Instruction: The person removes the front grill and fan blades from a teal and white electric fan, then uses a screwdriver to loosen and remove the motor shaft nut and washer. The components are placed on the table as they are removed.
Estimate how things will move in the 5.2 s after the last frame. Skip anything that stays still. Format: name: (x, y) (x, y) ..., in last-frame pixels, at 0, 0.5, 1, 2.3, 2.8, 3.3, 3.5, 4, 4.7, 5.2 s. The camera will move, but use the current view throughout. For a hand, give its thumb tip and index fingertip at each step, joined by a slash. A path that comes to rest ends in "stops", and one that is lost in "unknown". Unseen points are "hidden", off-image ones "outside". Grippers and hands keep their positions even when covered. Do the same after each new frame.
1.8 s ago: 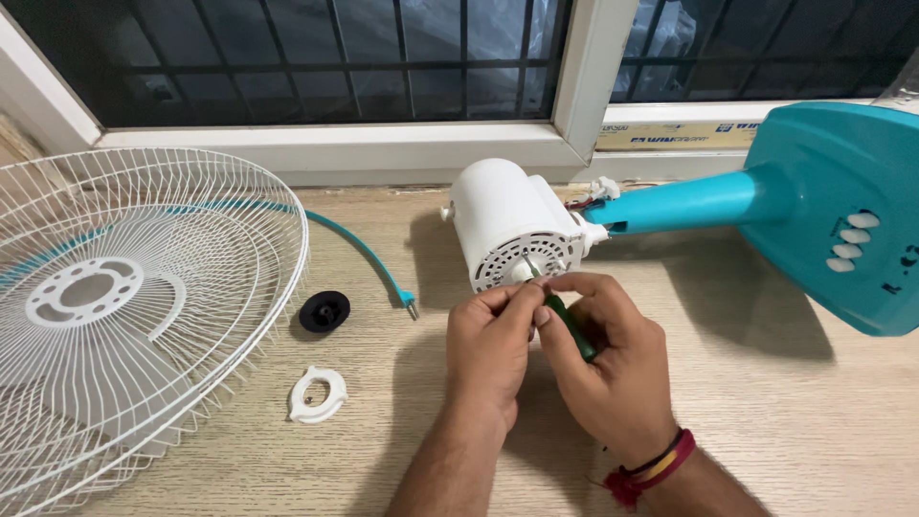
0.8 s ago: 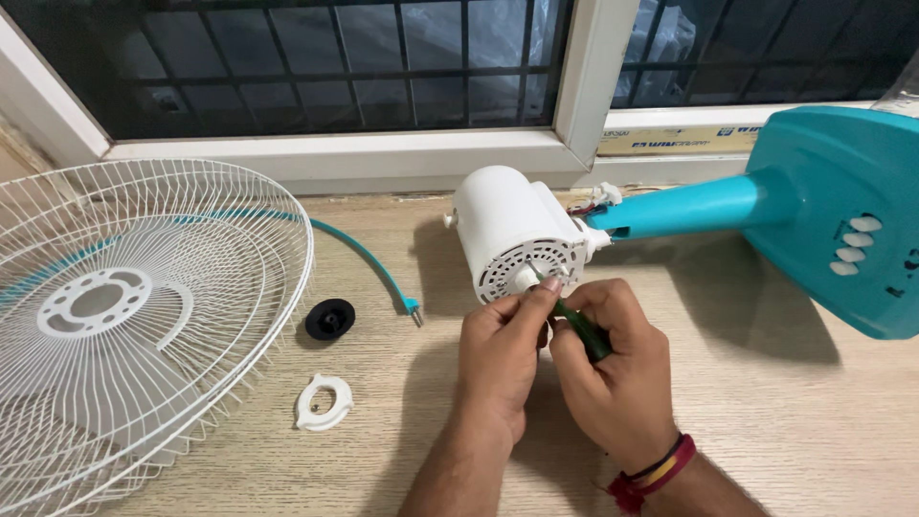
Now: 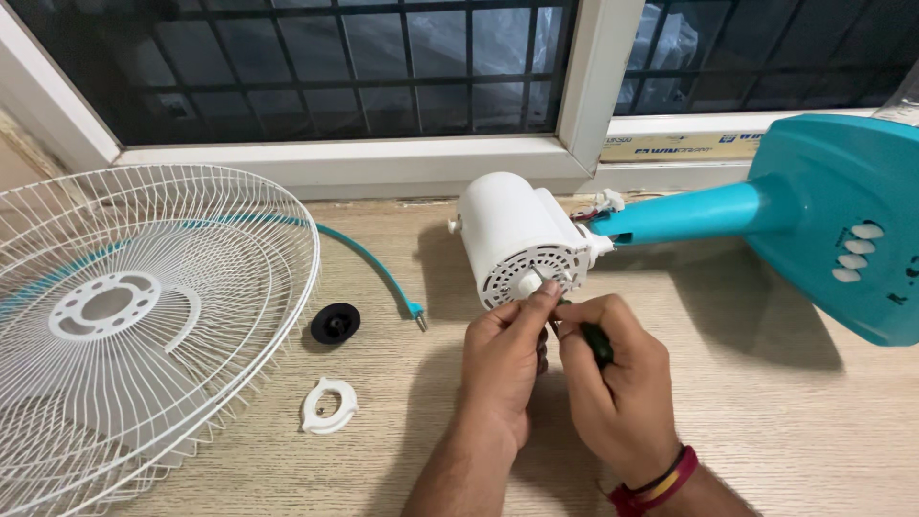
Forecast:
green-handled screwdriver: (579, 320) (577, 313) (626, 289) hidden hidden hidden hidden (622, 305) hidden hidden
small metal screw: hidden hidden hidden hidden hidden hidden hidden hidden (583, 341) (553, 329)
left hand: (551, 289)/(561, 310) (547, 293)/(560, 306) (549, 292)/(562, 311) (537, 293)/(520, 262) (537, 294)/(525, 261) (536, 295)/(524, 261) (537, 295)/(524, 261) (537, 295)/(515, 258) (576, 346)/(589, 329) (551, 338)/(550, 323)
right hand: (573, 332)/(565, 320) (575, 317)/(586, 307) (643, 306)/(643, 294) (557, 291)/(580, 283) (562, 285)/(578, 268) (560, 284)/(581, 264) (558, 286)/(588, 261) (593, 287)/(622, 251) (593, 343)/(597, 312) (611, 341)/(606, 307)

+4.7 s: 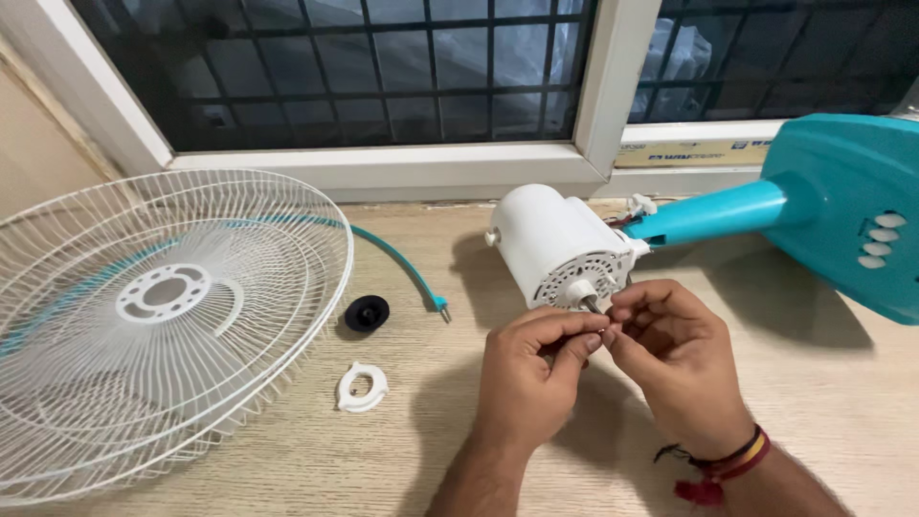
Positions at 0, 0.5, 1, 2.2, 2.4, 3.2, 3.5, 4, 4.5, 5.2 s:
small metal screw: (603, 330) (575, 319) hidden hidden hidden hidden hidden hidden hidden hidden
left hand: (596, 334)/(609, 318) (573, 328)/(572, 314) (446, 379)/(443, 372) (456, 375)/(453, 372) (440, 382)/(451, 374) (368, 378)/(353, 382) (362, 376)/(348, 381) (399, 367)/(386, 358) (561, 326)/(555, 330) (598, 317)/(595, 334)
right hand: (613, 334)/(617, 305) (630, 332)/(626, 300) (613, 320)/(621, 293) (618, 321)/(625, 295) (609, 325)/(613, 306) (590, 339)/(591, 314) (595, 338)/(594, 311) (600, 327)/(594, 318) (624, 313)/(609, 318) (640, 345)/(646, 341)

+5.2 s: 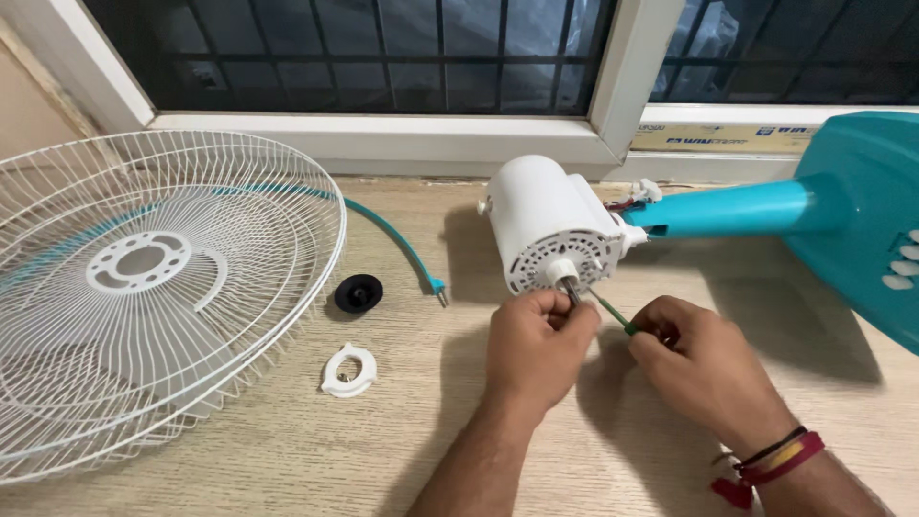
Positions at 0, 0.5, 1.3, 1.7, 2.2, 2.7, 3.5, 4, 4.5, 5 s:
green-handled screwdriver: (629, 327) (591, 313) (578, 322) (575, 324) (572, 324) (575, 320) (583, 338) (576, 328) stops
left hand: (594, 307)/(590, 325) (579, 317)/(583, 325) (532, 283)/(531, 226) (533, 287)/(529, 229) (528, 289)/(532, 228) (528, 289)/(517, 237) (569, 297)/(569, 332) (522, 297)/(529, 224) (531, 311)/(537, 227) (544, 279)/(515, 273)
right hand: (636, 339)/(643, 335) (603, 331)/(598, 310) (582, 333)/(602, 348) (581, 332)/(601, 350) (578, 335)/(596, 354) (580, 332)/(602, 344) (609, 335)/(590, 390) (605, 344)/(568, 354) (587, 347)/(567, 351) (574, 344)/(572, 353)

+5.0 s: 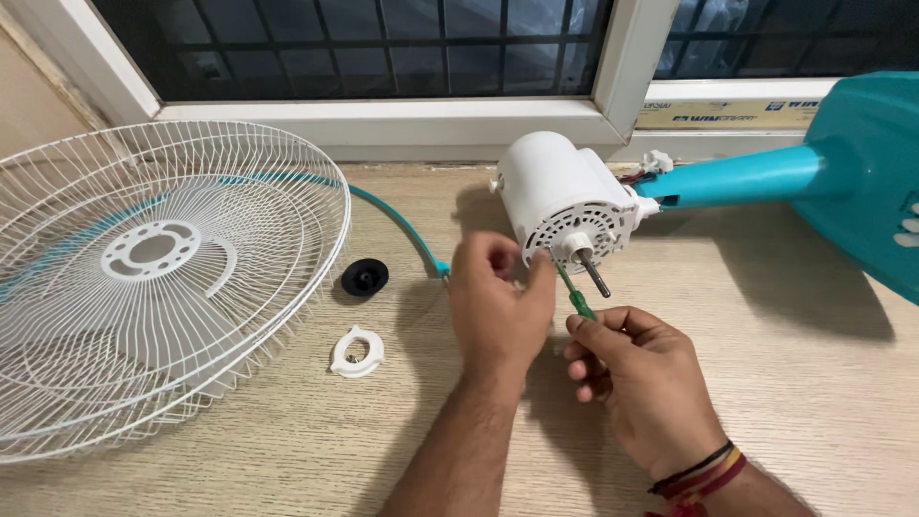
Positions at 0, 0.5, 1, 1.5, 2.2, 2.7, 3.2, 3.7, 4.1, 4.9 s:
green-handled screwdriver: (579, 302) (567, 325) (573, 323) (573, 320) (571, 319) (570, 312) (568, 307) (565, 299) (570, 301) (605, 297)
left hand: (548, 257)/(519, 253) (560, 271)/(570, 291) (564, 277)/(574, 304) (561, 275)/(569, 298) (562, 271)/(573, 296) (561, 268)/(573, 293) (562, 267)/(571, 299) (547, 261)/(537, 273) (558, 277)/(525, 211) (561, 286)/(536, 229)
right hand: (580, 322)/(577, 330) (585, 322)/(570, 332) (589, 327)/(572, 334) (587, 329)/(572, 333) (587, 329)/(570, 335) (592, 318)/(576, 334) (578, 324)/(565, 321) (584, 319)/(565, 322) (589, 315)/(571, 329) (604, 320)/(608, 313)

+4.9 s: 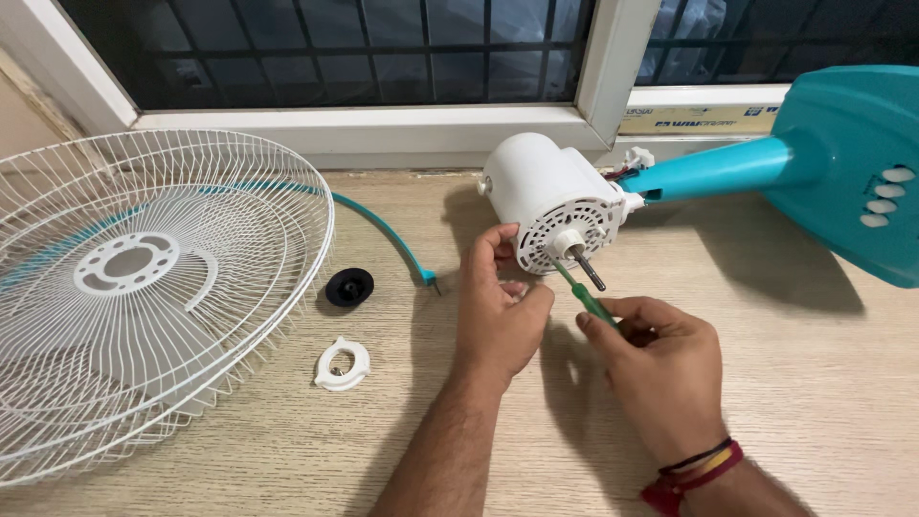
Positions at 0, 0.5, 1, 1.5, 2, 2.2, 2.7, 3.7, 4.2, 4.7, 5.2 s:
green-handled screwdriver: (587, 300) (593, 294) (575, 298) (570, 313) (564, 302) (566, 303) (554, 310) (560, 314) (562, 309) (556, 312) (555, 317)
left hand: (544, 290)/(518, 233) (547, 282)/(517, 233) (558, 272)/(516, 232) (557, 266)/(516, 230) (551, 267)/(515, 230) (557, 263)/(515, 230) (553, 269)/(515, 229) (551, 270)/(511, 235) (559, 268)/(511, 238) (545, 270)/(507, 235) (551, 273)/(510, 241)
right hand: (586, 323)/(590, 316) (596, 313)/(606, 291) (578, 329)/(570, 314) (562, 342)/(560, 297) (563, 335)/(575, 334) (562, 338)/(570, 337) (547, 361)/(541, 347) (560, 345)/(547, 312) (559, 333)/(578, 300) (554, 340)/(563, 306) (542, 350)/(560, 307)

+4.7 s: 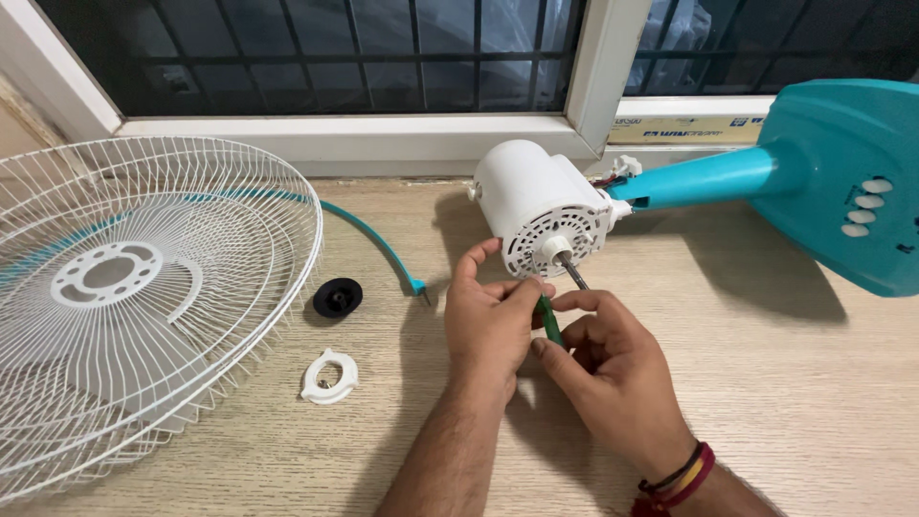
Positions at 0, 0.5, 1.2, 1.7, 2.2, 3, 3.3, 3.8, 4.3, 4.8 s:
green-handled screwdriver: (549, 319) (548, 324) (554, 319) (554, 318) (559, 312) (556, 317) (546, 319) (557, 316) (626, 295) (612, 296)
left hand: (538, 276)/(500, 242) (544, 279)/(502, 247) (550, 274)/(504, 243) (539, 276)/(502, 245) (548, 277)/(502, 244) (545, 278)/(502, 248) (536, 281)/(501, 252) (538, 276)/(504, 252) (522, 276)/(503, 260) (516, 266)/(508, 261)
right hand: (548, 348)/(556, 313) (536, 358)/(553, 314) (548, 363)/(546, 335) (554, 339)/(543, 312) (540, 352)/(546, 332) (540, 344)/(576, 272) (560, 336)/(574, 268) (571, 347)/(580, 273) (643, 311)/(647, 302) (639, 311)/(637, 269)

